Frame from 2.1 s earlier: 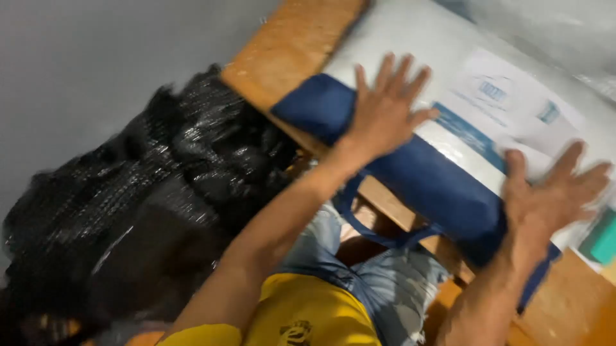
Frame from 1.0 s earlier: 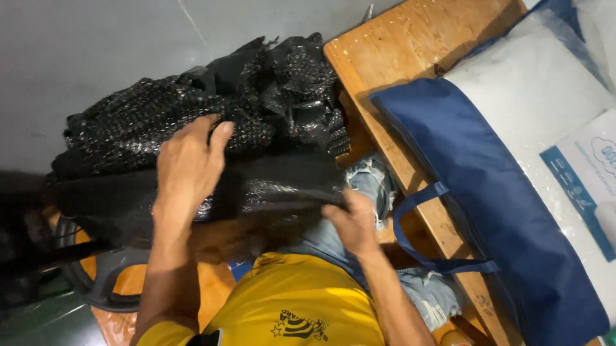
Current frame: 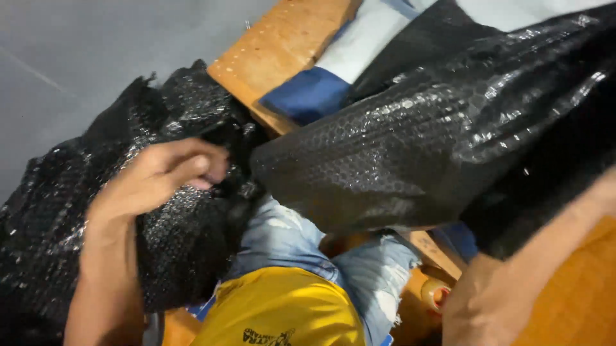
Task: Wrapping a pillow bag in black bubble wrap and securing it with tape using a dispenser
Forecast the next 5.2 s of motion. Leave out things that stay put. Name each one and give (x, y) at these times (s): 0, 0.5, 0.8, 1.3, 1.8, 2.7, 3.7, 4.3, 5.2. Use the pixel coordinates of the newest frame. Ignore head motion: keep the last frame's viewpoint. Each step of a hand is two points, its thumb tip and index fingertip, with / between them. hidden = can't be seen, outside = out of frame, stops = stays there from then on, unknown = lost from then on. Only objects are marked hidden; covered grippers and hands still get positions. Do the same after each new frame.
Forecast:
black bubble wrap sheet: (365, 178) (508, 141) (496, 183) (505, 167) (488, 128) (505, 127) (462, 109) (452, 118) (451, 125)
left hand: (208, 166)/(221, 163) (338, 122)/(338, 112) (395, 148)/(400, 141) (400, 163)/(408, 166) (405, 164)/(406, 178) (445, 105)/(449, 75) (326, 27)/(341, 22) (415, 186)/(433, 170) (359, 93)/(368, 96)

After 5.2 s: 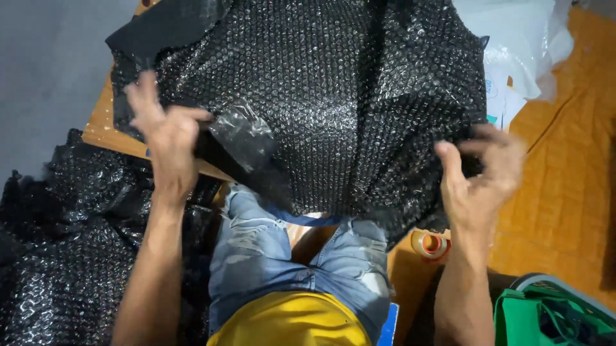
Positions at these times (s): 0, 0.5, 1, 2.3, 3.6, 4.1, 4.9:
black bubble wrap sheet: (318, 101) (300, 75) (235, 34) (429, 34) (368, 61) (369, 71) (372, 63)
left hand: (192, 121)/(212, 115) (95, 36)/(76, 9) (118, 132)/(125, 142) unknown
right hand: (442, 144)/(459, 148) (519, 69)/(535, 40) outside (486, 42)/(481, 49) (537, 73)/(532, 69) (567, 120)/(519, 80) (530, 115)/(533, 81)

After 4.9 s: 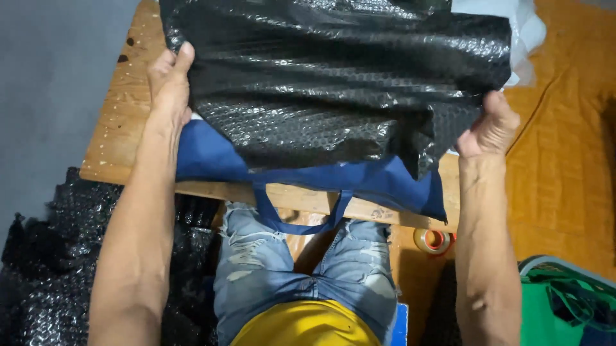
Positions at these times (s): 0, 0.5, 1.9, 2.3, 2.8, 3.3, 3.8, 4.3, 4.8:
black bubble wrap sheet: (332, 72) (327, 67) (308, 83) (305, 89) (324, 67) (317, 60) (312, 60) (316, 56) (326, 54)
left hand: (186, 48)/(193, 48) (149, 49)/(190, 37) (184, 79)/(186, 80) (167, 16)/(171, 33) (189, 12)/(189, 14) outside (175, 34)/(173, 13) (184, 33)/(186, 23) (194, 44)/(194, 35)
right hand: (482, 102)/(480, 71) (506, 68)/(487, 62) (447, 136)/(443, 126) (484, 83)/(467, 96) (497, 24)/(477, 23) (488, 48)/(471, 49) (447, 84)/(449, 68) (450, 94)/(447, 92) (452, 98)/(450, 96)

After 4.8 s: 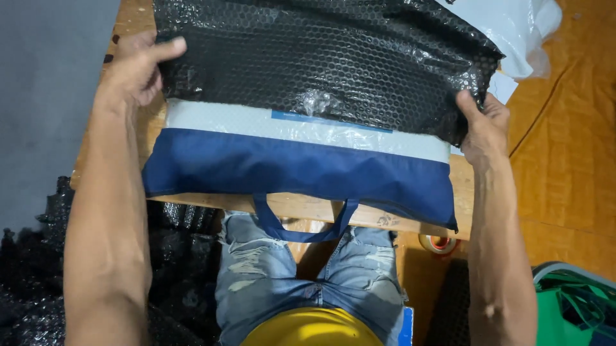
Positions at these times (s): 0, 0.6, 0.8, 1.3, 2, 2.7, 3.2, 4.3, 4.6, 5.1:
black bubble wrap sheet: (322, 53) (330, 53) (331, 53) (326, 49) (327, 48) (322, 50) (322, 50) (324, 49) (316, 52) (326, 72)
blue and white pillow bag: (308, 130) (308, 130) (308, 130) (308, 130) (308, 130) (308, 130) (308, 130) (308, 130) (308, 130) (317, 166)
left hand: (177, 46)/(177, 35) (183, 58)/(182, 46) (178, 60)/(178, 54) (175, 72)/(170, 62) (174, 76)/(169, 67) (172, 72)/(169, 61) (170, 63)/(165, 54) (309, 111)/(310, 74) (219, 66)/(204, 44) (210, 101)/(181, 100)
right hand: (462, 97)/(460, 94) (463, 100)/(465, 96) (472, 110)/(472, 105) (464, 119)/(473, 114) (462, 118)/(475, 114) (329, 131)/(325, 99) (325, 129)/(329, 93) (373, 80)/(381, 53) (456, 92)/(484, 88) (451, 147)/(467, 148)

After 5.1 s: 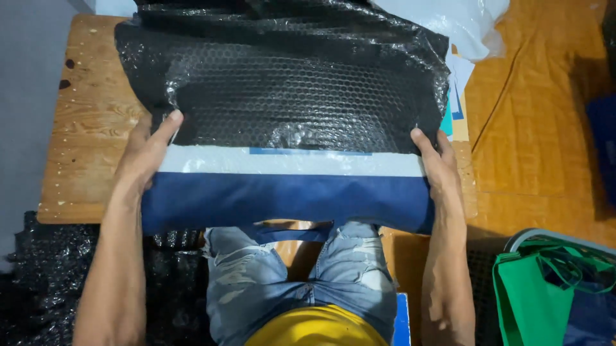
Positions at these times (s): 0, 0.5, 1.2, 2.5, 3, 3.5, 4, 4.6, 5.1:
black bubble wrap sheet: (289, 72) (289, 68) (290, 69) (282, 61) (285, 64) (280, 66) (274, 66) (280, 71) (272, 72)
left hand: (178, 112)/(149, 114) (289, 98)/(266, 39) (299, 118)/(279, 68) (296, 123)/(276, 69) (188, 6)/(181, 11) (127, 18)/(133, 32) (149, 110)/(148, 97) (138, 104)/(123, 96) (128, 121)/(122, 107)
right hand: (416, 131)/(433, 131) (370, 60)/(384, 36) (417, 40)/(438, 27) (343, 25)/(365, 5) (290, 89)/(311, 51) stops

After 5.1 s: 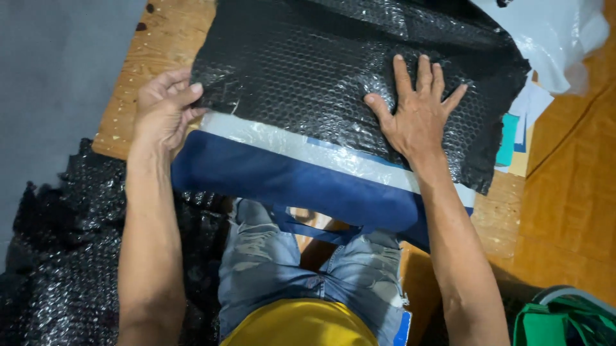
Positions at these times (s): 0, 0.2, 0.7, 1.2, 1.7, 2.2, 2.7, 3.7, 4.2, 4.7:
black bubble wrap sheet: (356, 72) (358, 73) (357, 72) (369, 70) (362, 75) (365, 69) (371, 68) (374, 67) (370, 65) (370, 71)
left hand: (197, 89)/(193, 72) (199, 91)/(196, 78) (195, 77)/(160, 46) (362, 127)/(356, 76) (316, 92)/(305, 45) (210, 76)/(209, 72) (219, 81)/(213, 71) (287, 59)/(261, 34) (280, 55)/(252, 20) (348, 102)/(330, 55)
right hand: (367, 97)/(398, 61) (366, 98)/(398, 61) (368, 97)/(400, 61) (398, 101)/(437, 65) (509, 127)/(522, 125) (500, 165)/(499, 160) (503, 162)/(500, 160) (476, 115)/(489, 102) (476, 115)/(491, 104) (383, 124)/(416, 84)

